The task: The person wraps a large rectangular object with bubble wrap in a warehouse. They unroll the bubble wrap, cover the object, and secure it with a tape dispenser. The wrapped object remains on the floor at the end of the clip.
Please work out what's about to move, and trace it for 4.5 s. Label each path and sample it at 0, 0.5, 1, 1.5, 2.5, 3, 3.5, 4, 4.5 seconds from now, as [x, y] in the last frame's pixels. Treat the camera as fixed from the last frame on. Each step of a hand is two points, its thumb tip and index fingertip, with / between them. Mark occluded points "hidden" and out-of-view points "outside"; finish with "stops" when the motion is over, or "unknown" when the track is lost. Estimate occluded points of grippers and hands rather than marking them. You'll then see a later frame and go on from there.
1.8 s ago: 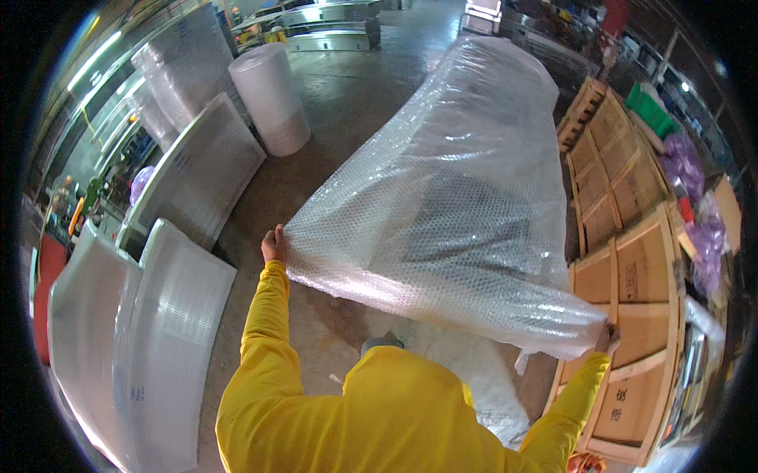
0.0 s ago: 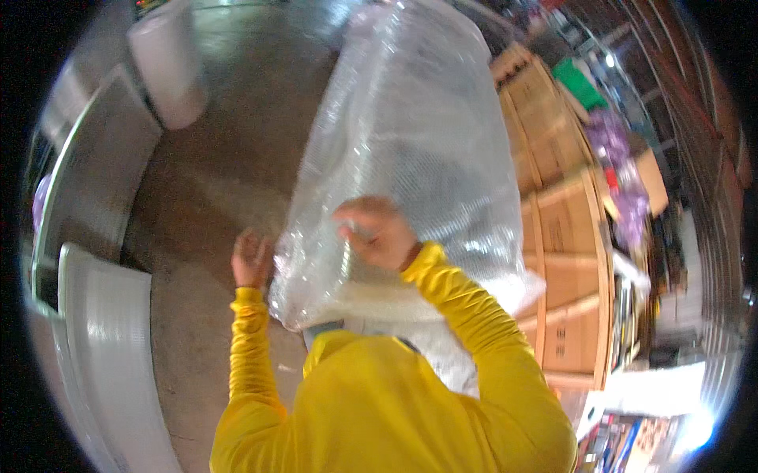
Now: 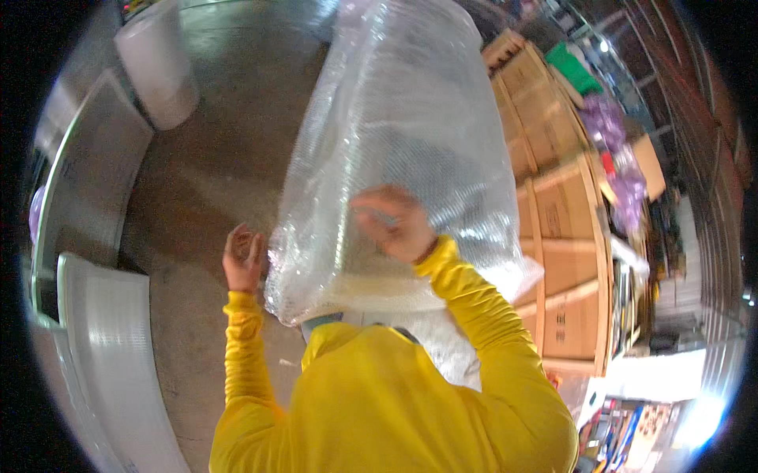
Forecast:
bubble wrap sheet: [403, 154] [437, 176] [428, 177] [415, 179] [412, 151] [410, 156] [410, 158] [402, 160] [383, 170]
left hand: [265, 246]/[257, 237] [390, 302]/[391, 283] [370, 275]/[363, 268] [364, 285]/[354, 269] [299, 264]/[281, 254] [323, 291]/[305, 279] [353, 285]/[342, 272] [356, 304]/[347, 292] [484, 352]/[482, 342]
right hand: [363, 223]/[359, 212] [479, 288]/[475, 286] [478, 279]/[486, 278] [488, 275]/[490, 276] [469, 276]/[494, 252] [477, 280]/[502, 256] [440, 283]/[447, 274] [425, 313]/[435, 300] [475, 347]/[476, 344]

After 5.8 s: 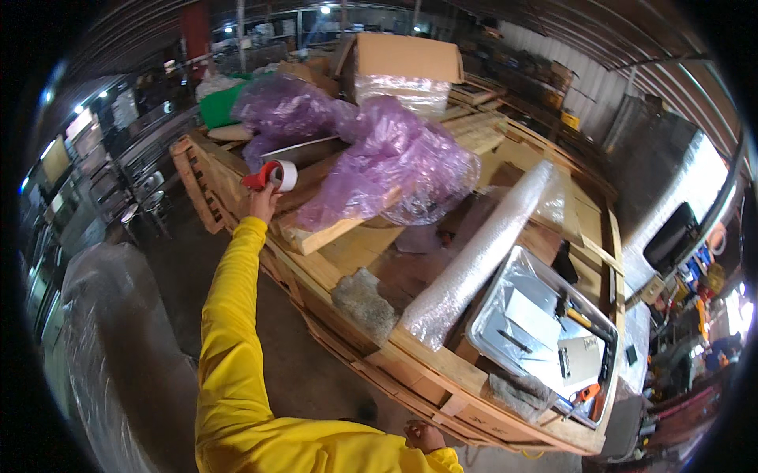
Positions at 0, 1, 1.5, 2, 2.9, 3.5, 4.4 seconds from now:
red tape dispenser: [270, 177] outside hidden hidden outside outside outside
left hand: [279, 197]/[275, 190] outside unknown
right hand: [405, 431]/[409, 424] outside unknown

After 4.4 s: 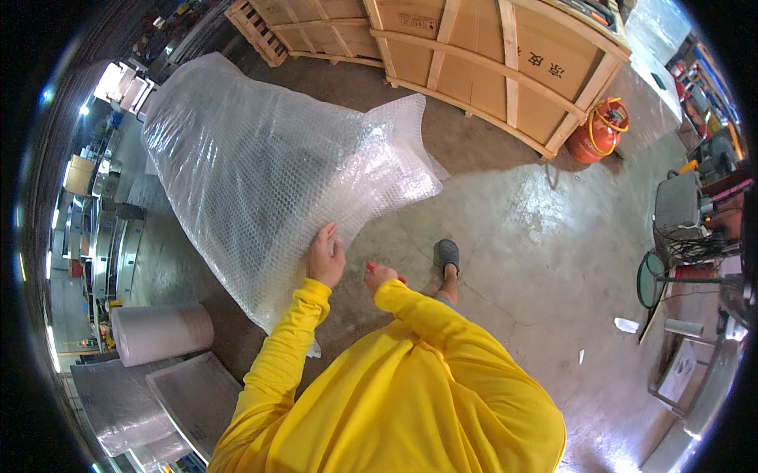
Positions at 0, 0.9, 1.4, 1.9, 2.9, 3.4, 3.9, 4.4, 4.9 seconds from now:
red tape dispenser: [379, 271] [380, 302] [355, 270] [359, 269] [466, 184] [515, 145] [418, 81] [344, 27] [249, 36]
left hand: [339, 242]/[334, 229] [365, 281]/[369, 286] [301, 240]/[296, 224] [291, 236]/[286, 215] [352, 252]/[347, 246] [471, 182]/[464, 184] [379, 72]/[381, 75] [311, 51]/[312, 54] [268, 62]/[269, 65]
right hand: [373, 286]/[374, 280] [390, 324]/[379, 295] [365, 293]/[354, 266] [367, 290]/[358, 263] [417, 254]/[417, 250] [514, 151]/[516, 148] [426, 83]/[426, 81] [341, 28]/[344, 30] [254, 37]/[249, 31]

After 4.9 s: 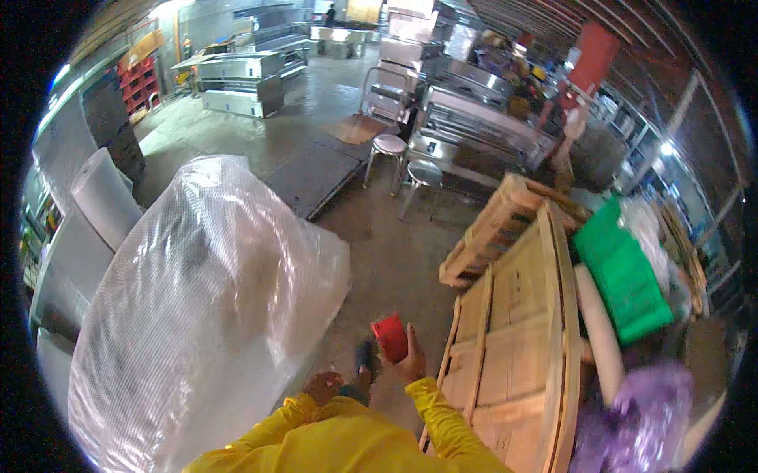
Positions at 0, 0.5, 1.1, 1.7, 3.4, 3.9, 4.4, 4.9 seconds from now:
red tape dispenser: [390, 338] [412, 241] [334, 156] [231, 142] [234, 121] [348, 152] [566, 245] [567, 255]
left hand: [340, 382]/[343, 376] [372, 233]/[370, 233] [328, 221]/[327, 230] [291, 210]/[290, 219] [342, 186]/[344, 193] [334, 174]/[333, 185] [556, 244]/[561, 243] [556, 254]/[574, 249]
right hand: [381, 357]/[407, 330] [408, 248]/[414, 242] [343, 156]/[331, 159] [232, 143]/[222, 153] [229, 139]/[221, 137] [350, 169]/[327, 176] [394, 199]/[390, 213] [402, 200]/[397, 214]

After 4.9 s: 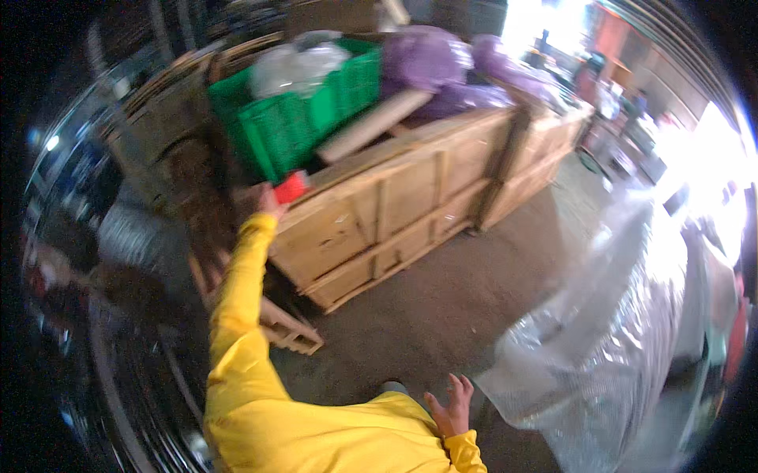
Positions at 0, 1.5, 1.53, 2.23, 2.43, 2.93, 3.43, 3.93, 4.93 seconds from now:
bubble wrap sheet: [598, 337] [602, 360] [605, 357] [608, 368] [602, 374] [587, 374] [582, 373] [588, 362] [602, 360]
left hand: [287, 205]/[270, 183] [492, 258]/[486, 268] [497, 252]/[490, 263] [466, 291]/[450, 301] [467, 315]/[447, 317] [448, 364]/[442, 345] [465, 355]/[455, 344] [478, 329]/[473, 318] [426, 345]/[418, 329]
right hand: [426, 398]/[449, 377] outside unknown

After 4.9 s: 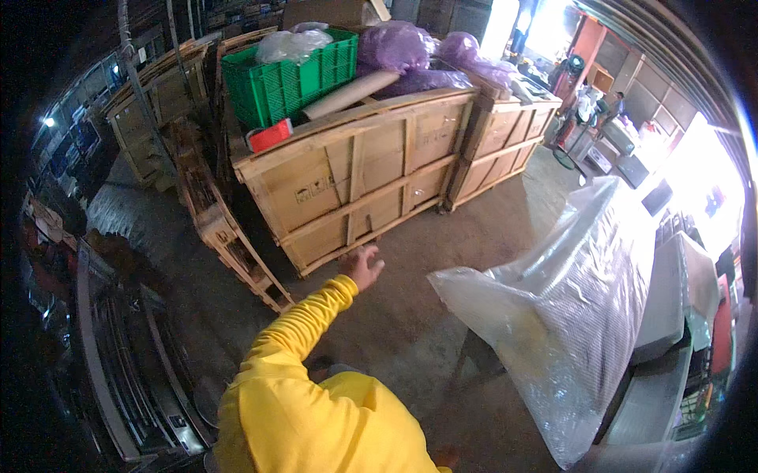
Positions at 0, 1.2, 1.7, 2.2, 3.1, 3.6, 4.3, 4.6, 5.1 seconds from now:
red tape dispenser: [269, 136] [401, 370] [428, 396] [479, 376] [475, 378] [476, 378] [449, 422] [464, 404] [475, 384]
left hand: [380, 263]/[374, 250] [356, 314]/[385, 315] [480, 400]/[476, 400] [567, 370]/[568, 366] [564, 370]/[570, 371] [488, 378]/[494, 372] [504, 381]/[503, 384] [501, 389]/[488, 391] [554, 360]/[553, 357]
right hand: [443, 444]/[455, 440] [367, 359]/[421, 377] [430, 406]/[469, 425] [482, 393]/[513, 395] [478, 385]/[503, 384] [483, 380]/[494, 379] [454, 420]/[476, 426] [470, 412]/[500, 413] [476, 395]/[506, 395]

